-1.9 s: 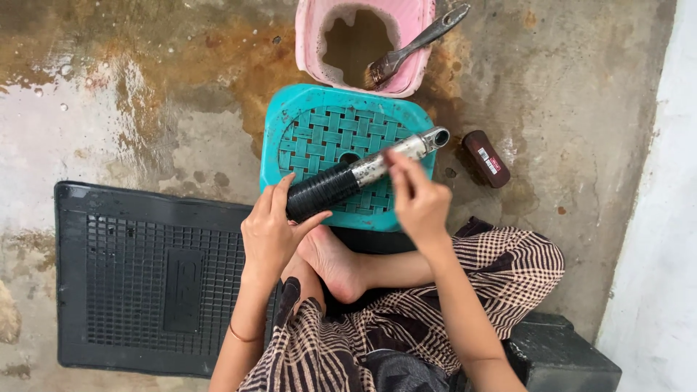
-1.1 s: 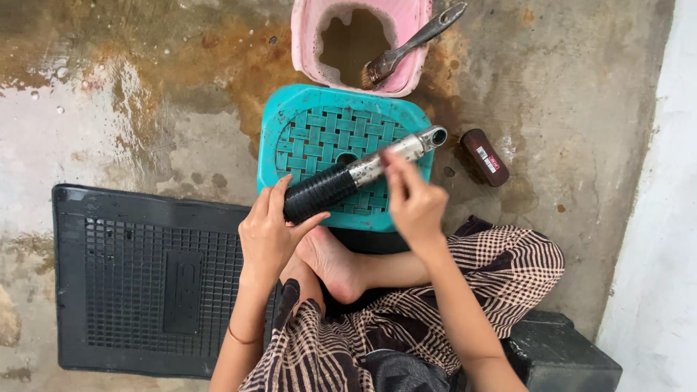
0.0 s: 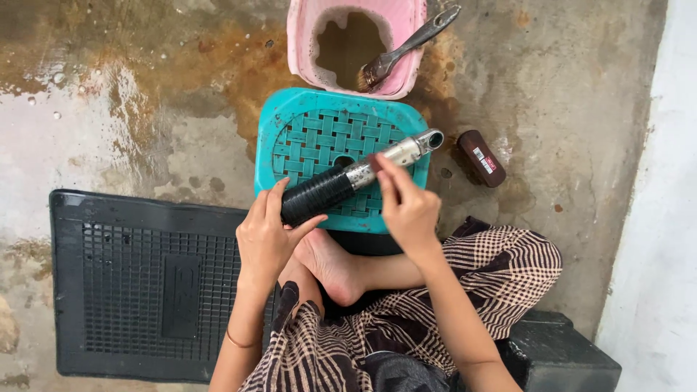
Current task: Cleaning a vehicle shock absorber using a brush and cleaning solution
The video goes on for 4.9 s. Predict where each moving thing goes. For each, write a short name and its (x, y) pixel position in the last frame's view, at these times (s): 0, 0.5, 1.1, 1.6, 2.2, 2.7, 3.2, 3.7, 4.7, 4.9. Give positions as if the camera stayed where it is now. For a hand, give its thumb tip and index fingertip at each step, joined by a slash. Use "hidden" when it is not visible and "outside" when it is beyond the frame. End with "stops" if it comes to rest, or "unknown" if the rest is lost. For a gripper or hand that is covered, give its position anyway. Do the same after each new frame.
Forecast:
small dark red scrub brush: (388, 177) (405, 170) (390, 176) (396, 176) (392, 172) (383, 183) (381, 183) (411, 167) (414, 166) (388, 182)
right hand: (377, 175)/(375, 156) (399, 163)/(396, 149) (385, 172)/(381, 155) (392, 171)/(387, 156) (390, 167)/(385, 151) (375, 180)/(371, 161) (374, 182)/(368, 163) (405, 161)/(404, 141) (411, 160)/(410, 145) (380, 181)/(377, 164)

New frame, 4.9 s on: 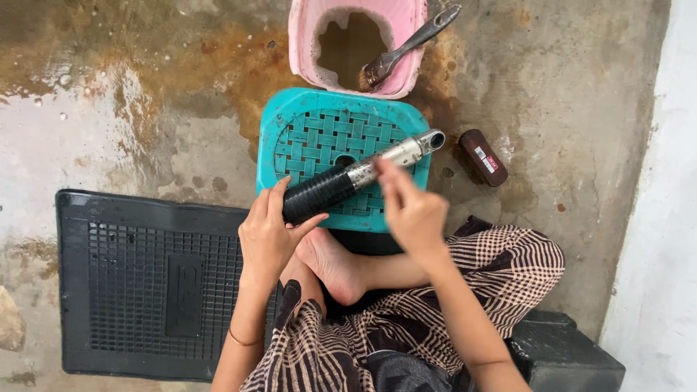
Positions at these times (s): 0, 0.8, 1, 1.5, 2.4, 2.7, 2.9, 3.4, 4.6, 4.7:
small dark red scrub brush: (389, 181) (411, 168) (376, 185) (406, 163) (405, 167) (426, 158) (381, 183) (396, 173) (409, 166) (389, 180)
right hand: (381, 180)/(378, 163) (408, 161)/(407, 145) (373, 181)/(371, 162) (405, 157)/(401, 142) (399, 163)/(397, 148) (421, 151)/(421, 129) (373, 179)/(366, 160) (387, 169)/(385, 152) (402, 162)/(400, 141) (379, 176)/(376, 156)

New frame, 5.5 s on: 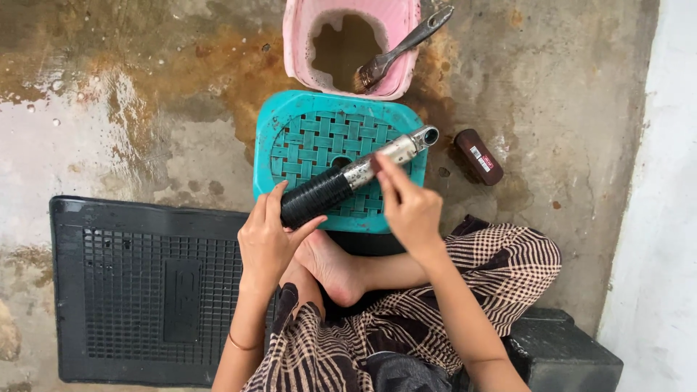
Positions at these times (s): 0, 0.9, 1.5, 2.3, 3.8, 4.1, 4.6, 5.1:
small dark red scrub brush: (388, 180) (414, 158) (381, 185) (408, 162) (391, 173) (368, 188) (367, 190) (399, 171)
right hand: (380, 176)/(376, 154) (406, 155)/(408, 132) (371, 184)/(369, 161) (403, 157)/(402, 135) (387, 168)/(383, 151) (361, 188)/(354, 166) (359, 189)/(354, 168) (394, 166)/(393, 143)

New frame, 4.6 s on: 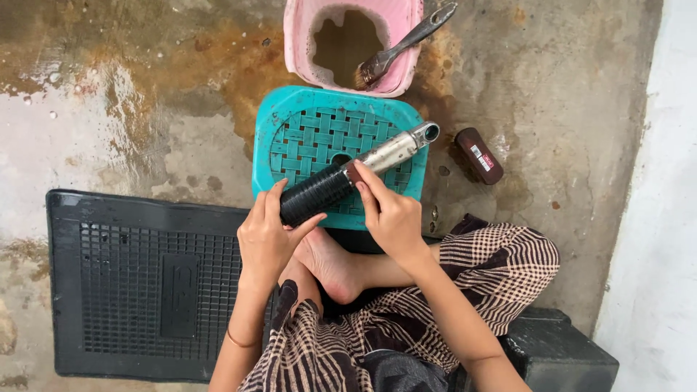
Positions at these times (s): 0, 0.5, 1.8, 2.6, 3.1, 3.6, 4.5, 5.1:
small dark red scrub brush: (367, 187) (400, 169) (413, 157) (389, 171) (391, 163) (400, 162) (414, 156) (377, 175)
right hand: (359, 187)/(354, 165) (395, 164)/(394, 141) (408, 154)/(409, 131) (384, 166)/(380, 146) (387, 161)/(382, 141) (393, 158)/(390, 136) (411, 151)/(411, 129) (367, 172)/(365, 154)

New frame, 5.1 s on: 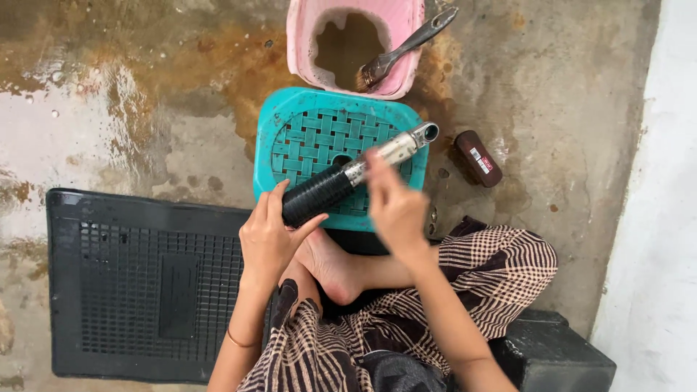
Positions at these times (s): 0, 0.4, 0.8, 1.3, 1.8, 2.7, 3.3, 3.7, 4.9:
black and silver shock absorber: (348, 176) (346, 178) (310, 169) (281, 166) (308, 173) (324, 174) (310, 176) stops
small dark red scrub brush: (378, 176) (433, 136) (434, 59) (365, 39) (405, 111) (338, 179) (410, 145) (409, 148) (406, 155)
left hand: (326, 216)/(287, 182) (327, 218)/(286, 185) (297, 214)/(255, 195) (273, 209)/(229, 193) (288, 216)/(261, 200) (305, 223)/(280, 205) (279, 211)/(257, 181) (331, 195)/(296, 160) (335, 196)/(299, 163)
right hand: (369, 173)/(366, 156) (427, 135)/(440, 119) (435, 70)/(446, 49) (365, 42)/(366, 29) (397, 114)/(408, 109) (328, 179)/(330, 177) (402, 135)/(399, 131) (398, 142)/(398, 132) (393, 145)/(393, 144)

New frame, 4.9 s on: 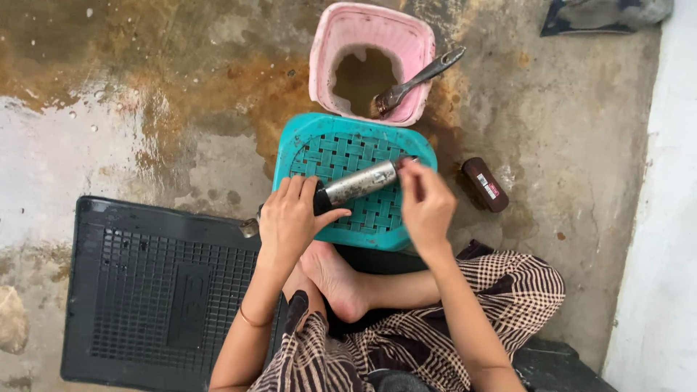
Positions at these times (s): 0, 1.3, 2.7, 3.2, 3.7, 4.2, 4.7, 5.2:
small dark red scrub brush: (414, 177) (413, 173) (408, 184) (435, 157) (440, 158) (438, 157) (432, 158) (430, 160)
left hand: (345, 213)/(314, 181) (337, 221)/(312, 188) (338, 217)/(313, 187) (340, 219)/(312, 190) (338, 219)/(313, 189) (337, 220)/(314, 190) stops
right hand: (402, 168)/(402, 167) (403, 162)/(406, 158) (398, 179)/(403, 170) (419, 159)/(410, 152) (418, 158)/(407, 159) (418, 157)/(405, 159) (416, 157)/(400, 160) (414, 162)/(399, 163)

